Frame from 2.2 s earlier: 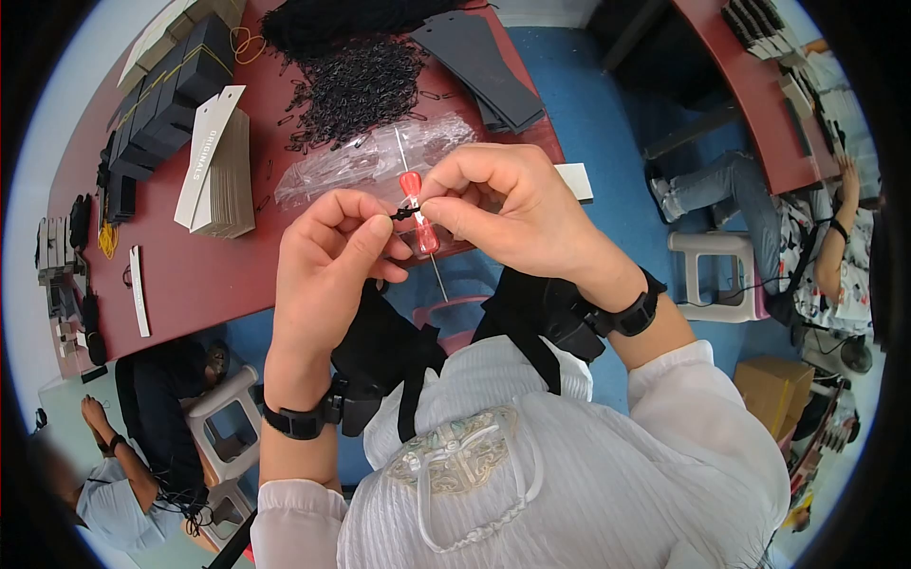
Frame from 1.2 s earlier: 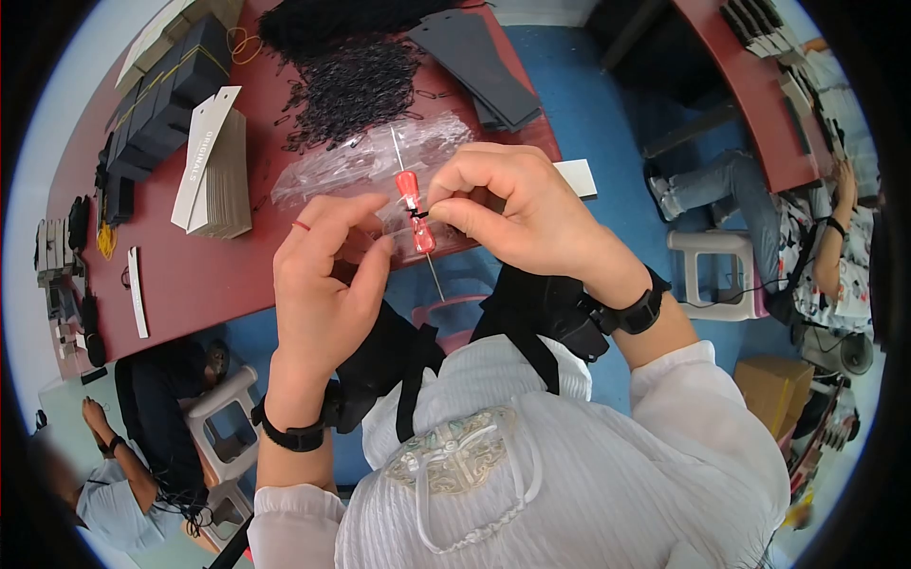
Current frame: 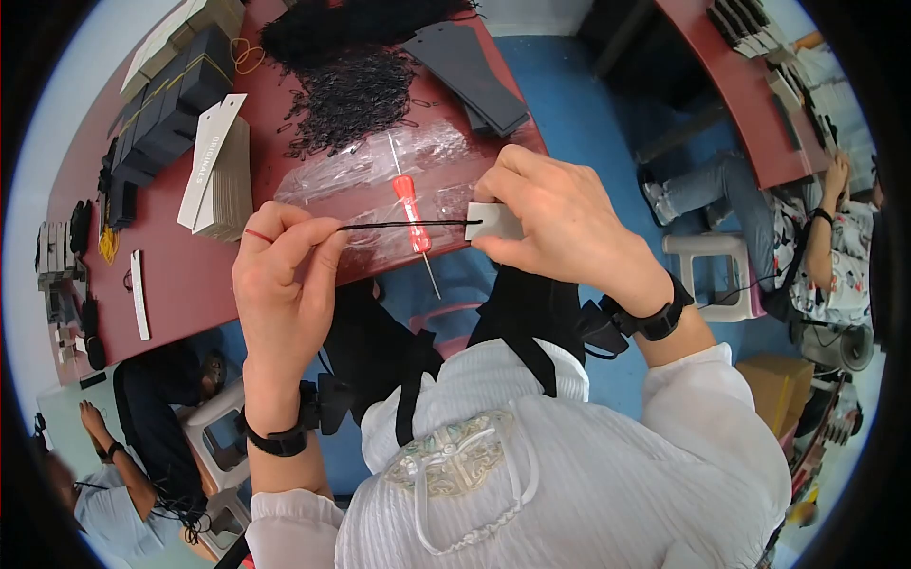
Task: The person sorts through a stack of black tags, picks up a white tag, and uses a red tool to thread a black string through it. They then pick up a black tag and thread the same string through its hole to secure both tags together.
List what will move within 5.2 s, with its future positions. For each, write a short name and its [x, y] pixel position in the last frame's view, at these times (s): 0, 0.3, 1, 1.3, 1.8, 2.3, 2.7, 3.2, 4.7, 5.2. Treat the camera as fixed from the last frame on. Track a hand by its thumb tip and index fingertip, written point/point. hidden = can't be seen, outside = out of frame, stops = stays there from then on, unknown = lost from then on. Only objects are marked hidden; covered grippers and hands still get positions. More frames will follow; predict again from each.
white and black tag pair with string: [497, 220] [518, 229] [369, 309] [340, 294] [136, 266] [170, 263] [171, 272] [171, 272] hidden hidden
white and black tag pair with string: [139, 294] [139, 294] [139, 294] [139, 294] [139, 294] [139, 294] [138, 288] [127, 277] [161, 252] [161, 264]
left hand: [335, 235]/[331, 225] [318, 248]/[314, 241] [362, 369]/[367, 335] [297, 362]/[336, 345] [136, 298]/[117, 288] [165, 289]/[148, 281] [141, 304]/[123, 302] [132, 295]/[124, 291] [163, 283]/[150, 258] [168, 286]/[143, 268]
right hand: [490, 228]/[494, 198] [494, 261]/[502, 250] [351, 286]/[316, 285] [330, 299]/[304, 277] [374, 311]/[345, 290] [381, 311]/[361, 304] [391, 310]/[375, 304] [400, 306]/[386, 306] [408, 305]/[395, 308] unknown

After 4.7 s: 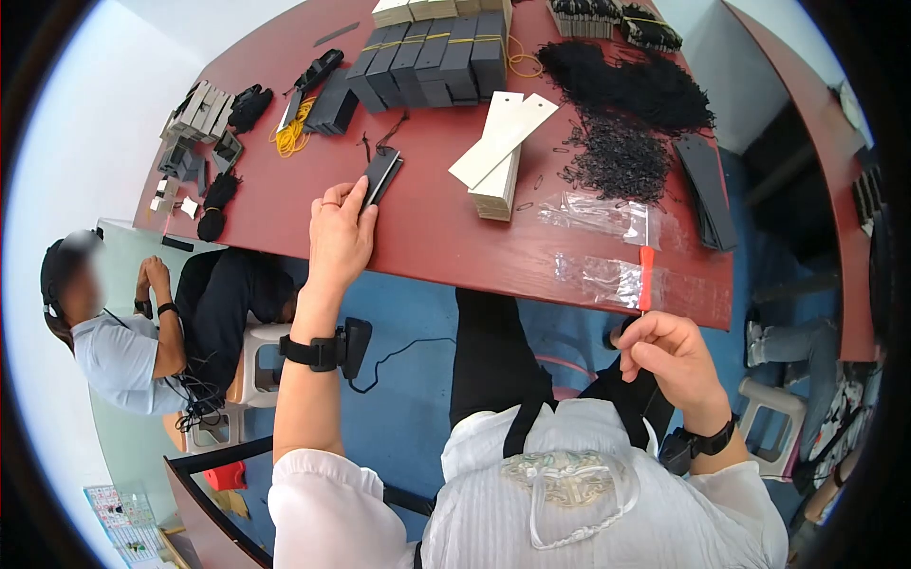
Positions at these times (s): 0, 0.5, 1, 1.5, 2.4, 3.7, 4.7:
white and black tag pair with string: [377, 181] [370, 191] [337, 189] [337, 198] stops
black paper tag: [706, 191] [706, 191] [706, 191] [706, 191] [710, 188] [611, 361] hidden
white ORIGINALS tag: [503, 141] [503, 141] [503, 141] [503, 141] [503, 141] [576, 261] [608, 354]
left hand: [366, 209]/[363, 179] [366, 215]/[347, 183] [341, 209]/[312, 189] [340, 225]/[309, 202] [473, 184]/[461, 135] [524, 309]/[536, 280] [577, 383]/[584, 370]

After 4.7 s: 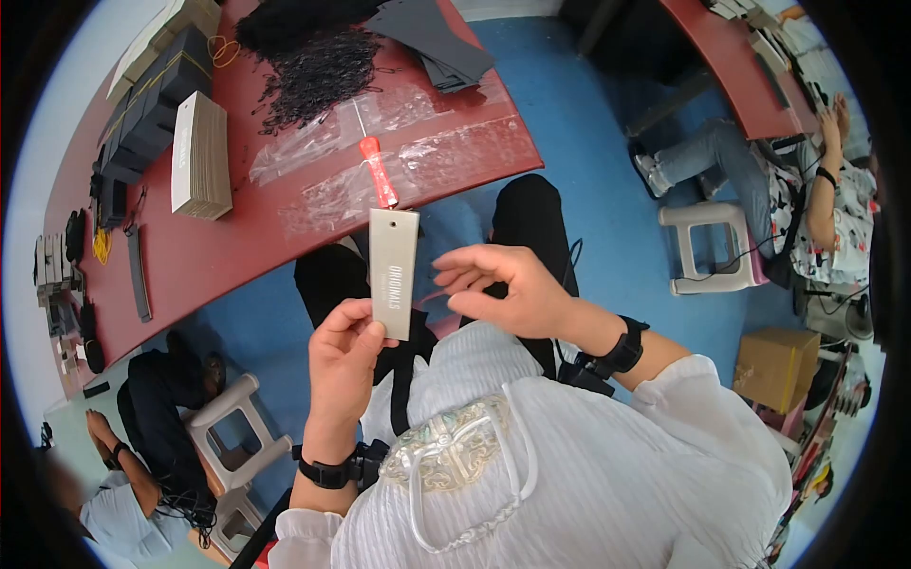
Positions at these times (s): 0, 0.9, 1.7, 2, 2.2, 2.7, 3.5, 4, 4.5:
white ORIGINALS tag: [393, 273] [411, 262] [403, 238] [397, 226] stops
black string: hidden hidden hidden hidden hidden hidden hidden outside [396, 163]
left hand: [379, 322]/[380, 304] [407, 276]/[398, 254] [385, 250]/[384, 248] [288, 176]/[279, 166] [317, 102]/[323, 82] [278, 97]/[278, 80] [303, 171]/[299, 158] [261, 53]/[246, 5] [315, 190]/[323, 187]
right hand: [455, 302]/[439, 263] [431, 265]/[432, 257] [424, 251]/[434, 243] [448, 250]/[453, 229] [467, 250]/[468, 234] [497, 21]/[497, 17] outside outside [495, 152]/[504, 159]

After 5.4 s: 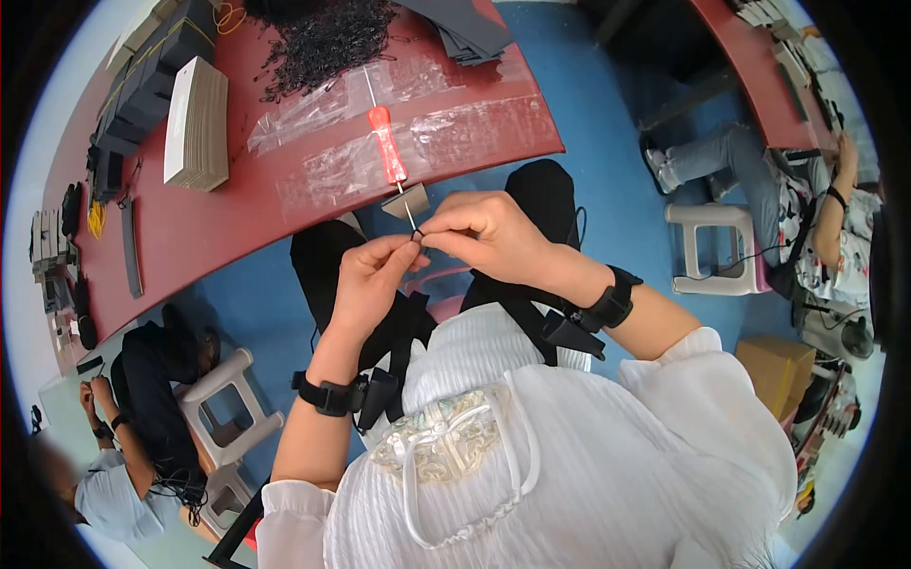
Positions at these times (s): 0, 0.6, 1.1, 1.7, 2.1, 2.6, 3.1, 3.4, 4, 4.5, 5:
white ORIGINALS tag: [406, 203] [406, 203] [409, 204] [452, 284] [462, 274] [456, 242] [433, 230] [416, 222] [393, 106] [386, 90] [386, 90]
black string: [417, 236] [417, 233] [419, 238] [429, 257] [437, 261] [398, 214] [422, 210] [428, 217] [312, 115] [348, 95] [358, 110]
left hand: [414, 245]/[424, 244] [423, 242]/[431, 245] [395, 230]/[381, 203] [433, 303]/[434, 278] [420, 251]/[424, 252] [327, 216]/[354, 228] [414, 259]/[435, 249] [373, 208]/[386, 181] [280, 107]/[298, 112] [352, 128]/[346, 117] [318, 87]/[315, 79]
right hand: [431, 242]/[425, 235] [426, 246]/[418, 240] [423, 254]/[424, 263] [457, 295]/[459, 308] [472, 286]/[467, 294] [477, 250]/[486, 248] [449, 262]/[451, 255] [396, 257]/[353, 132] [396, 138]/[384, 77] [358, 98]/[343, 100] [382, 112]/[379, 128]

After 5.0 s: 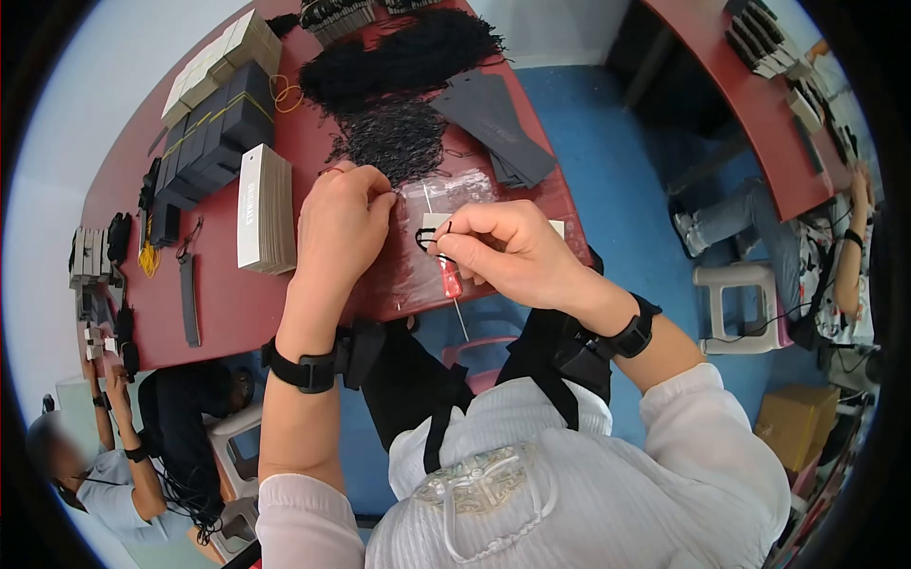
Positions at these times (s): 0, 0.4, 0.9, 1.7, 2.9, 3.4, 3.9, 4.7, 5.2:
white ORIGINALS tag: [441, 225] [441, 225] [441, 225] [441, 225] [441, 225] [441, 225] [441, 225] [455, 264] [582, 240]
black string: [424, 239] [425, 243] [426, 239] [430, 245] [430, 256] [431, 257] [431, 255] [427, 264] [426, 244]
left hand: [382, 197]/[378, 188] [373, 183]/[369, 180] [405, 246]/[392, 232] [429, 274]/[411, 259] [422, 287]/[428, 270] [420, 289]/[430, 289] [426, 277]/[418, 273] [400, 268]/[408, 284] [417, 249]/[421, 250]
right hand: [444, 244]/[441, 255] [443, 244]/[444, 258] [443, 248]/[451, 259] [444, 257]/[433, 261] [451, 281]/[454, 285] [455, 294]/[455, 292] [452, 272]/[446, 265] [462, 265]/[464, 264] [447, 256]/[450, 249]

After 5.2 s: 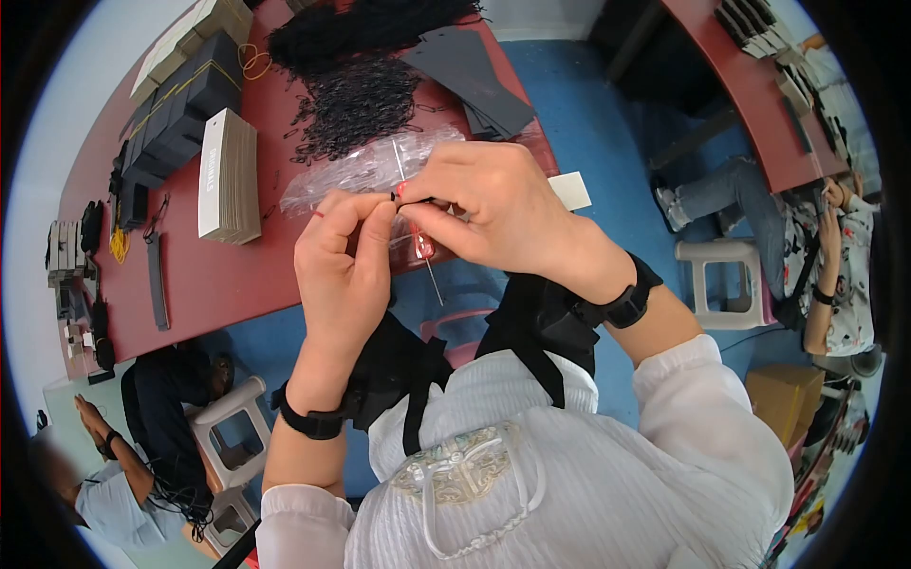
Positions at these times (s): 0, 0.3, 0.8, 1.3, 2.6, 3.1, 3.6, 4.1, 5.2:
white ORIGINALS tag: [567, 192] [566, 193] [571, 194] [571, 193] [569, 191] [568, 192] [571, 192] [503, 223] [361, 295]
black string: [394, 199] [397, 207] [401, 223] [406, 210] [403, 225] [417, 231] [408, 236] [393, 235] [335, 221]
left hand: [385, 205]/[389, 206] [397, 219]/[399, 227] [390, 220]/[402, 220] [384, 217]/[398, 203] [377, 224]/[384, 221] [405, 238]/[406, 221] [383, 248]/[386, 244] [320, 251]/[317, 248] [391, 363]/[353, 305]
right hand: [416, 210]/[420, 204] [421, 213]/[405, 202] [421, 214]/[410, 207] [422, 204]/[420, 192] [430, 221]/[429, 219] [430, 225]/[441, 224] [437, 233]/[435, 228] [502, 245]/[490, 197] [328, 291]/[306, 272]

